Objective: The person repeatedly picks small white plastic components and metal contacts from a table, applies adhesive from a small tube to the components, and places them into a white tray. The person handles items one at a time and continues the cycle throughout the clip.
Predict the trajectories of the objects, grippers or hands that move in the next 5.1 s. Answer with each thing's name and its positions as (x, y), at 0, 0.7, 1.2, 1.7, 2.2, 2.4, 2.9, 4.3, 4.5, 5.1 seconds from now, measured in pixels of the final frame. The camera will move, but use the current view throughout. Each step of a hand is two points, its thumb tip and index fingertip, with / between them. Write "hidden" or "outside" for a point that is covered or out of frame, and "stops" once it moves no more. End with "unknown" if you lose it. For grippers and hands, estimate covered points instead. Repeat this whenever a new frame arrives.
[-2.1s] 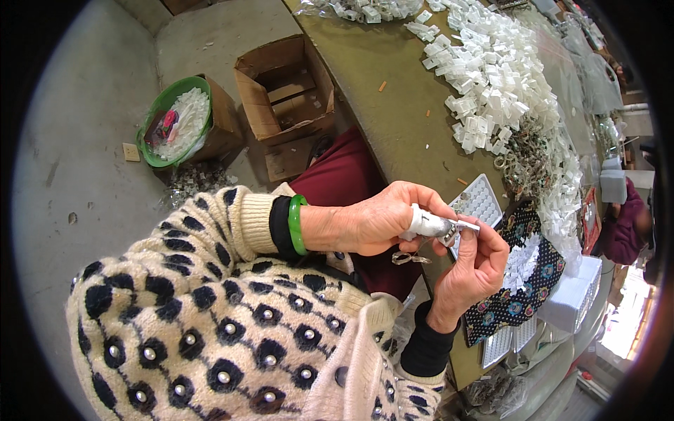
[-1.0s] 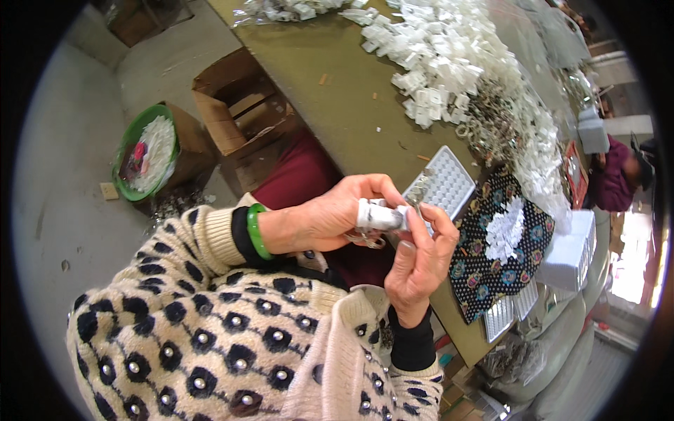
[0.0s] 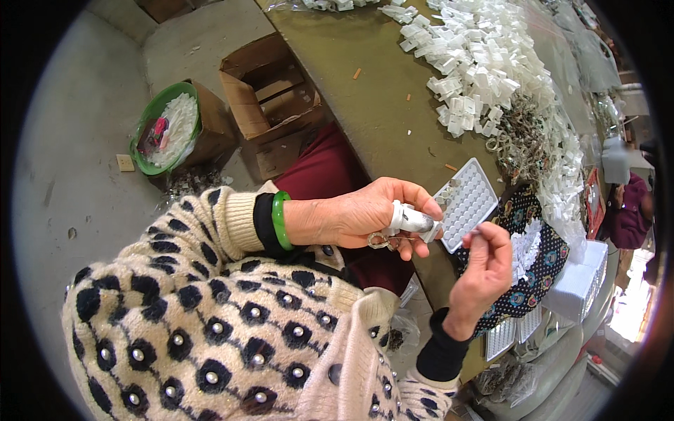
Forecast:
white hinged plastic casing: hidden hidden hidden hidden hidden hidden hidden hidden (427, 103) (426, 150)
small white plastic tab: (475, 232) (436, 229) (434, 234) (438, 235) (436, 232) (435, 231) hidden hidden hidden hidden
left hand: (426, 216)/(434, 216) (428, 216)/(433, 218) (429, 218)/(433, 222) (429, 217)/(433, 221) (426, 218)/(426, 219) (428, 219)/(427, 221) (430, 235)/(424, 234) (427, 104)/(435, 97) (421, 110)/(421, 101) (428, 172)/(423, 151)
right hand: (479, 235)/(477, 231) (438, 236)/(442, 229) (432, 241)/(438, 238) (437, 243)/(446, 243) (430, 241)/(441, 236) (432, 244)/(439, 240) (424, 243)/(431, 241) (429, 249)/(436, 247) (500, 203)/(502, 201) (530, 163)/(526, 160)

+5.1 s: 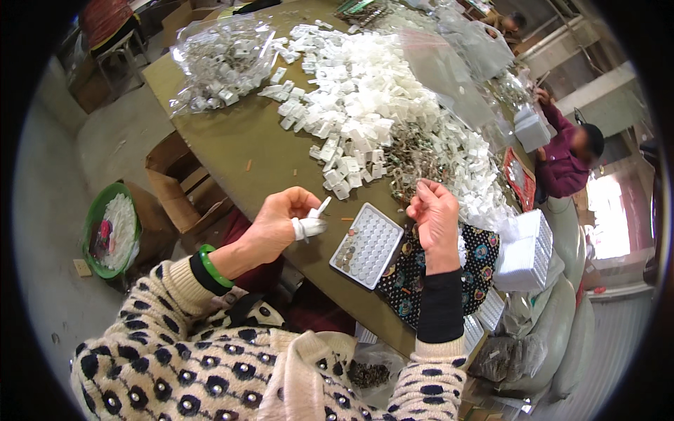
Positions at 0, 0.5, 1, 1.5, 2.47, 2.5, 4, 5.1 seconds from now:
white hinged plastic casing: (320, 207) (339, 224) (325, 229) (325, 236) (334, 236) (336, 236) (340, 238) (341, 245)
metal key ring with chain and contact: (421, 189) (377, 219) (363, 257) (350, 243) (350, 264) (353, 265) (364, 269) (353, 276)
left hand: (326, 224)/(319, 209) (345, 240)/(338, 218) (329, 239)/(320, 222) (333, 248)/(323, 228) (334, 249)/(331, 237) (334, 248)/(332, 236) (334, 260)/(334, 243) (333, 253)/(326, 239)
right hand: (421, 181)/(418, 180) (366, 231)/(365, 223) (359, 260)/(363, 251) (345, 250)/(349, 242) (341, 258)/(346, 254) (341, 259)/(346, 253) (345, 260)/(348, 254) (344, 266)/(344, 264)

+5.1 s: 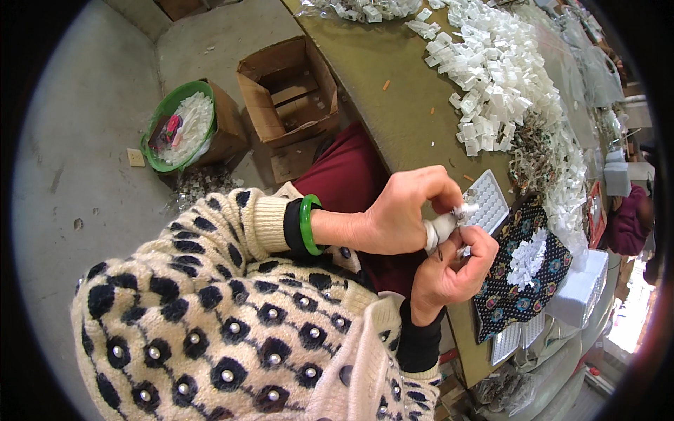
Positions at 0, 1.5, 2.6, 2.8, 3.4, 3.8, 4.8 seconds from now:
white hinged plastic casing: (465, 210) (453, 211) (443, 197) (447, 196) (459, 209) (445, 214) (433, 196)
left hand: (456, 217)/(455, 199) (448, 219)/(442, 208) (439, 202)/(438, 204) (445, 199)/(446, 196) (449, 219)/(448, 215) (432, 219)/(444, 214) (431, 207)/(432, 199)
right hand: (456, 233)/(461, 232) (457, 224)/(464, 224) (446, 225)/(453, 224) (443, 228)/(446, 227) (450, 230)/(453, 214) (471, 223)/(472, 217) (482, 201)/(484, 197)

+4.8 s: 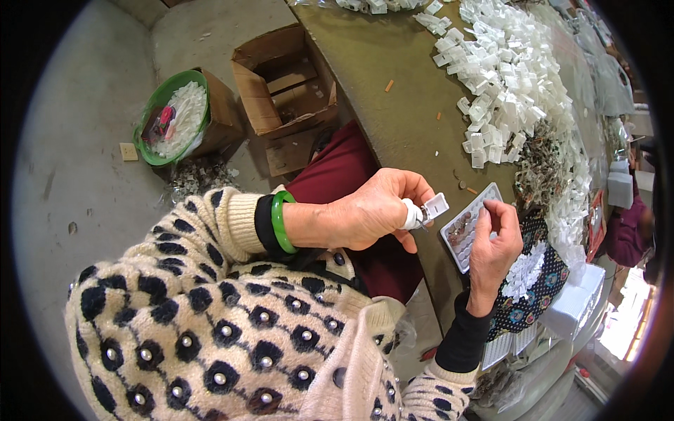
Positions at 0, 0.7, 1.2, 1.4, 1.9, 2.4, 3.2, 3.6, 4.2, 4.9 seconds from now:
white hinged plastic casing: (434, 207) (454, 193) (458, 200) (459, 207) (454, 223) (444, 218) (464, 212) (462, 221) (463, 231) (461, 239)
metal key ring with chain and contact: hidden hidden hidden hidden hidden (421, 258) hidden hidden hidden (436, 261)
small silver button battery: hidden hidden (448, 208) (449, 214) (440, 229) hidden hidden hidden hidden hidden
left hand: (431, 219)/(432, 210) (440, 210)/(454, 193) (445, 221)/(452, 203) (446, 225)/(454, 210) (437, 240)/(445, 225) (438, 225)/(441, 221) (446, 214)/(454, 211) (444, 226)/(450, 222) (447, 242)/(450, 233) (445, 235)/(450, 229)
right hand: (484, 212)/(487, 208) (466, 187)/(468, 184) (453, 220)/(459, 210) (455, 228)/(461, 217) (444, 241)/(452, 230) (476, 219)/(482, 208) (464, 230)/(473, 224) (453, 235)/(461, 232) (461, 237)/(478, 206) (468, 240)/(476, 229)

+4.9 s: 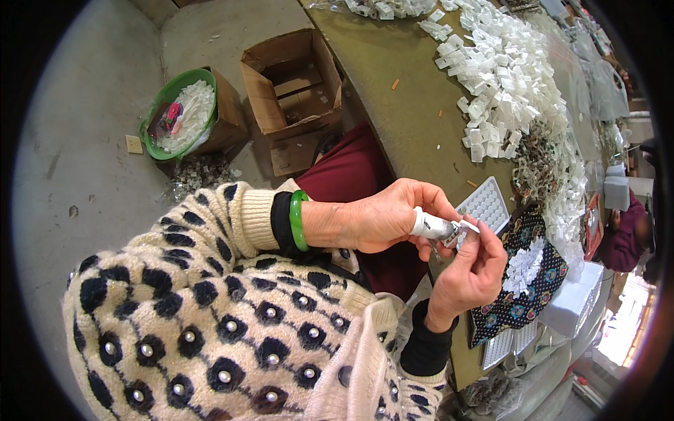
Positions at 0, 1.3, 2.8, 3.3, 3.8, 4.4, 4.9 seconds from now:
white hinged plastic casing: (463, 229) (444, 220) (444, 238) (449, 236) (449, 237) (442, 243) (446, 226)
small white plastic tab: hidden hidden (492, 263) (465, 243) (457, 241) hidden hidden
left hand: (448, 225)/(452, 220) (440, 209)/(451, 203) (442, 229)/(452, 228) (448, 226)/(455, 228) (447, 223)/(453, 227) (444, 232)/(444, 234) (448, 217)/(451, 218)
right hand: (470, 231)/(477, 220) (523, 262)/(527, 251) (492, 266)/(495, 265) (465, 250)/(469, 245) (456, 248)/(462, 242) (447, 251)/(453, 247) (487, 212)/(487, 212)

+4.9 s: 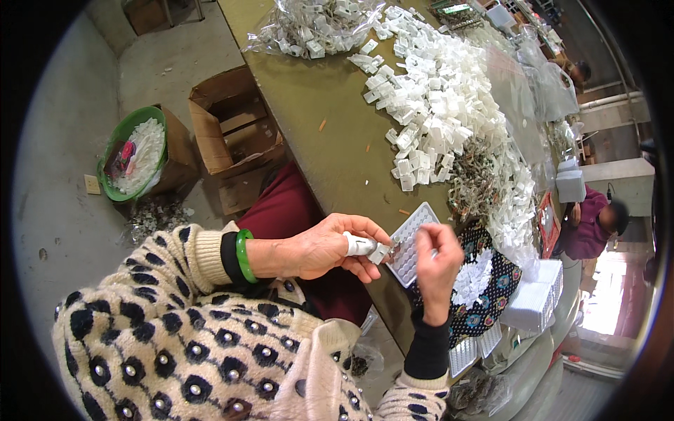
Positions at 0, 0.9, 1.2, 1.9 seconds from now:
white hinged plastic casing: (379, 253) (376, 253) (370, 246) (362, 230)
metal key ring with chain and contact: hidden (460, 212) (463, 229) (392, 252)
right hand: (423, 233)/(423, 233) (482, 209)/(482, 207) (475, 215)/(477, 216) (408, 271)/(411, 255)

